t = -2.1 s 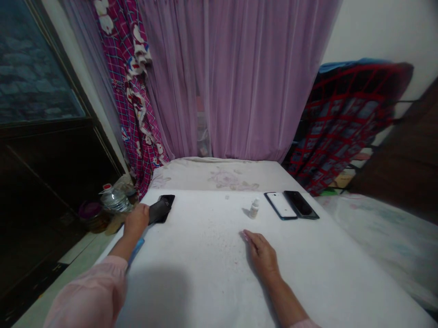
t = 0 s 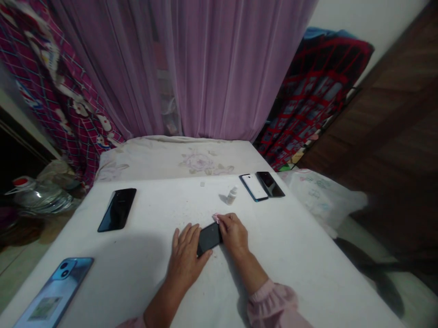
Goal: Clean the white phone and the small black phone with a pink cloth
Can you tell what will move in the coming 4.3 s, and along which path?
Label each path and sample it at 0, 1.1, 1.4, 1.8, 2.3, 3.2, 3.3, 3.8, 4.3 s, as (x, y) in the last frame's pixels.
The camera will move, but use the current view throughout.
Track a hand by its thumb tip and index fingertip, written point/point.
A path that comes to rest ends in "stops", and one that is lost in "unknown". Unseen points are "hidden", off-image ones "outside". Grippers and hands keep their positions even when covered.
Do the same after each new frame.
small black phone: (209, 237) (214, 244) (215, 242) (216, 244) (213, 244) stops
pink cloth: (216, 219) (227, 234) (233, 229) (232, 228) (222, 233) (191, 224) (191, 221) (188, 214) (183, 211)
small spray bottle: (232, 195) (232, 195) (232, 195) (232, 195) (232, 195) (233, 194) (232, 193) (213, 202) (215, 205)
left hand: (206, 248)/(202, 228) (210, 256)/(204, 234) (208, 258)/(204, 235) (209, 259)/(204, 238) (210, 258)/(204, 239) (194, 216)/(190, 218) (193, 216)/(190, 217) (188, 214)/(187, 210) (182, 215)/(182, 209)
right hand: (220, 220)/(216, 216) (234, 238)/(227, 233) (238, 235)/(235, 224) (236, 234)/(229, 226) (228, 237)/(222, 227) (228, 199)/(237, 182) (228, 200)/(235, 183) (214, 213)/(210, 192) (218, 211)/(209, 194)

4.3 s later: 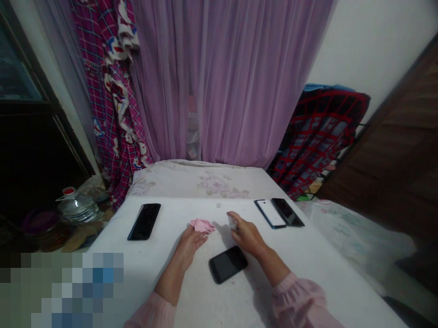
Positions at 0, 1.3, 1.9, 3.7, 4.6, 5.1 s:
pink cloth: (203, 226) (205, 227) (205, 228) (226, 240) (233, 246) (234, 245)
small spray bottle: (233, 223) (238, 211) (232, 214) (249, 215) stops
left hand: (202, 230)/(202, 224) (203, 229)/(204, 225) (204, 229)/(204, 224) (216, 234)/(215, 228) (224, 280)/(221, 258) (223, 277)/(222, 254)
right hand: (236, 230)/(227, 212) (238, 222)/(234, 203) (234, 222)/(226, 206) (234, 239)/(229, 238) (237, 256)/(230, 252) (240, 255)/(233, 246)

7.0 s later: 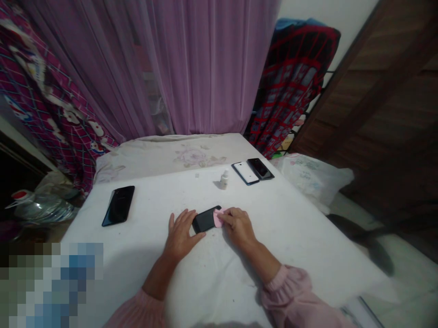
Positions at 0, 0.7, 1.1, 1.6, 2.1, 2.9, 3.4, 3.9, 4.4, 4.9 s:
small black phone: (207, 220) (207, 220) (206, 220) (208, 220) (207, 221) (198, 223) (208, 222) (208, 219) (209, 227) (208, 227)
pink cloth: (218, 218) (221, 216) (215, 207) (228, 209) (216, 206) (216, 207) (216, 208) (215, 211) (213, 214) (211, 215)
right hand: (225, 220)/(216, 218) (227, 219)/(219, 216) (220, 209)/(214, 207) (231, 206)/(227, 203) (220, 213)/(214, 209) (201, 220)/(196, 215) (221, 209)/(217, 208) (199, 219)/(197, 218) (218, 217)/(211, 216) (216, 219)/(208, 217)

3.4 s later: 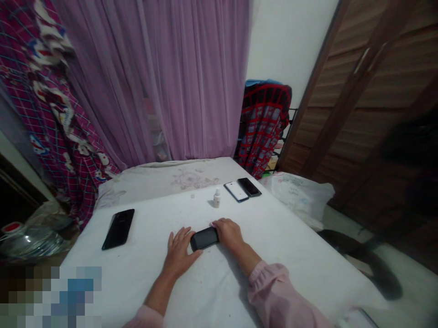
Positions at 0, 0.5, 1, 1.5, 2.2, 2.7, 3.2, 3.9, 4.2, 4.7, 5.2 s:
small black phone: (205, 239) (204, 236) (206, 245) (205, 245) (205, 228) (205, 228) (204, 230) stops
pink cloth: (211, 224) (210, 227) (209, 231) (207, 231) (197, 230) (194, 239) (212, 230) (214, 229) (219, 231) (217, 228) (215, 227)
left hand: (195, 250)/(195, 233) (192, 252)/(193, 233) (195, 257)/(197, 237) (194, 259)/(198, 238) (193, 245)/(192, 229) (194, 244)/(194, 230) (200, 243)/(194, 230) (199, 241)/(195, 228) (197, 244)/(193, 228) (200, 240)/(200, 226) (201, 240)/(199, 226)
right hand: (216, 225)/(212, 225) (196, 236)/(194, 236) (214, 233)/(207, 233) (211, 235)/(204, 234) (202, 233)/(193, 232) (199, 241)/(192, 244) (214, 232)/(208, 232) (217, 231)/(210, 230) (223, 233)/(215, 231) (217, 229)/(213, 231) (216, 228)/(211, 229)

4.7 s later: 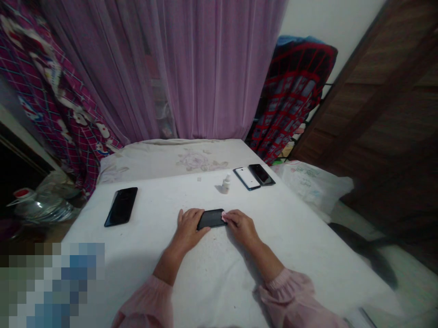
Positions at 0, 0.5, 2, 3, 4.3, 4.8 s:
pink cloth: (224, 216) (222, 215) (219, 212) hidden (205, 215) (211, 229)
right hand: (225, 217)/(220, 218) (224, 216)/(218, 216) (220, 212)/(215, 213) (223, 223)/(215, 219) (210, 216)/(204, 217) (213, 228)/(208, 231)

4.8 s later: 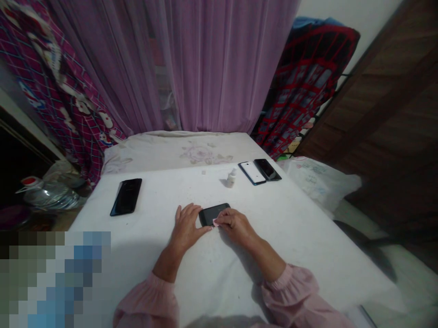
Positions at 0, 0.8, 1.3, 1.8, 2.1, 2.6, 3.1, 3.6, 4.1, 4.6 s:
small black phone: (214, 214) (214, 214) (212, 216) (214, 215) (218, 215) (217, 217) (218, 222) stops
pink cloth: (216, 222) (211, 222) (216, 204) (218, 220) (244, 207) (226, 209) (228, 216) (229, 216) (226, 211) (236, 224)
left hand: (207, 225)/(203, 210) (207, 225)/(204, 210) (206, 226)/(204, 210) (207, 224)/(204, 210) (208, 226)/(203, 206) (211, 226)/(206, 209) (210, 233)/(206, 214) (212, 238)/(205, 219) stops
right hand: (217, 222)/(213, 224) (213, 223)/(208, 225) (219, 205)/(214, 206) (219, 223)/(213, 225) (245, 206)/(240, 203) (229, 209)/(223, 209) (231, 215)/(225, 214) (230, 219)/(225, 215) (226, 211)/(223, 209) (236, 223)/(234, 220)

